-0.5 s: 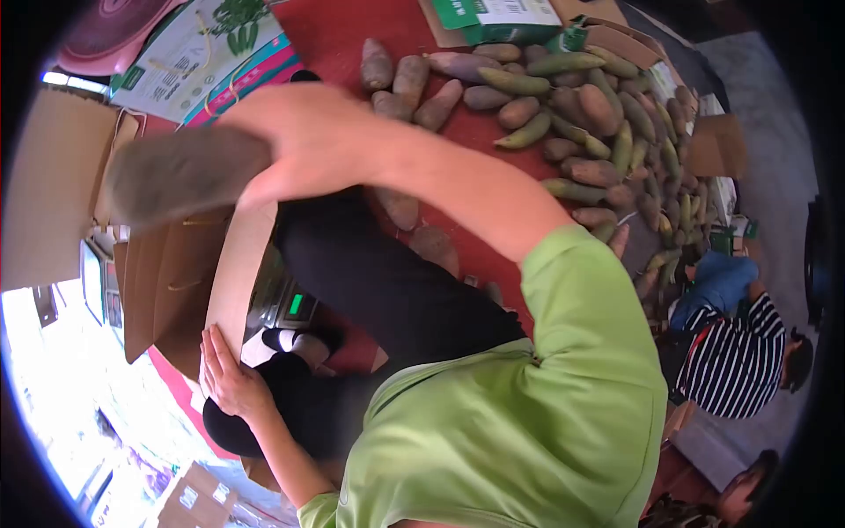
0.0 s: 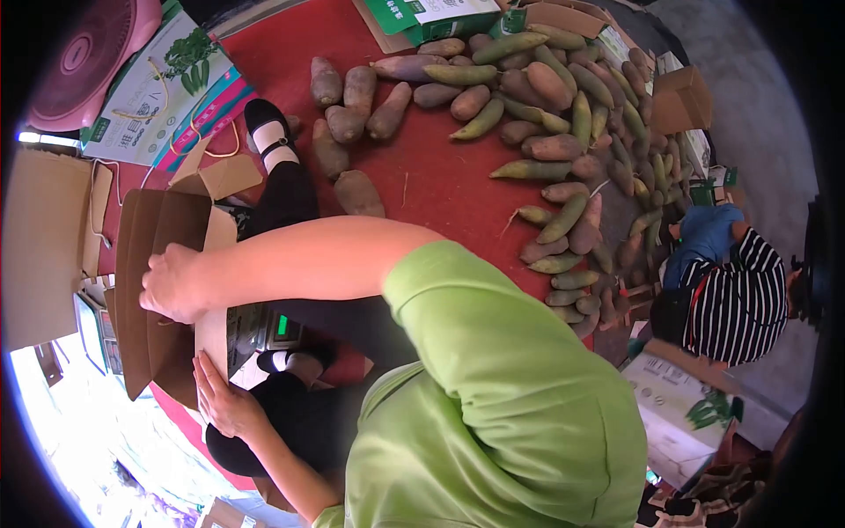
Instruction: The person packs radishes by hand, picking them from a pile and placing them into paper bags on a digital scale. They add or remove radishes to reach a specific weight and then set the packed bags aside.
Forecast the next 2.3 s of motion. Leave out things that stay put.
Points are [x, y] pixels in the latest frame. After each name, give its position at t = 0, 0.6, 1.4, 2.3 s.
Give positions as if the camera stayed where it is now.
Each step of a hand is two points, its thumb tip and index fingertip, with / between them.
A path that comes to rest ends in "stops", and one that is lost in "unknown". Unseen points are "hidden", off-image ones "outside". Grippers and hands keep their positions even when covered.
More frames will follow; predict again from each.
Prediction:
slender green radish: hidden hidden [528, 191] [509, 205]
right hand: [176, 313]/[162, 300] [397, 209]/[394, 202] [421, 206]/[421, 198] [508, 221]/[522, 218]

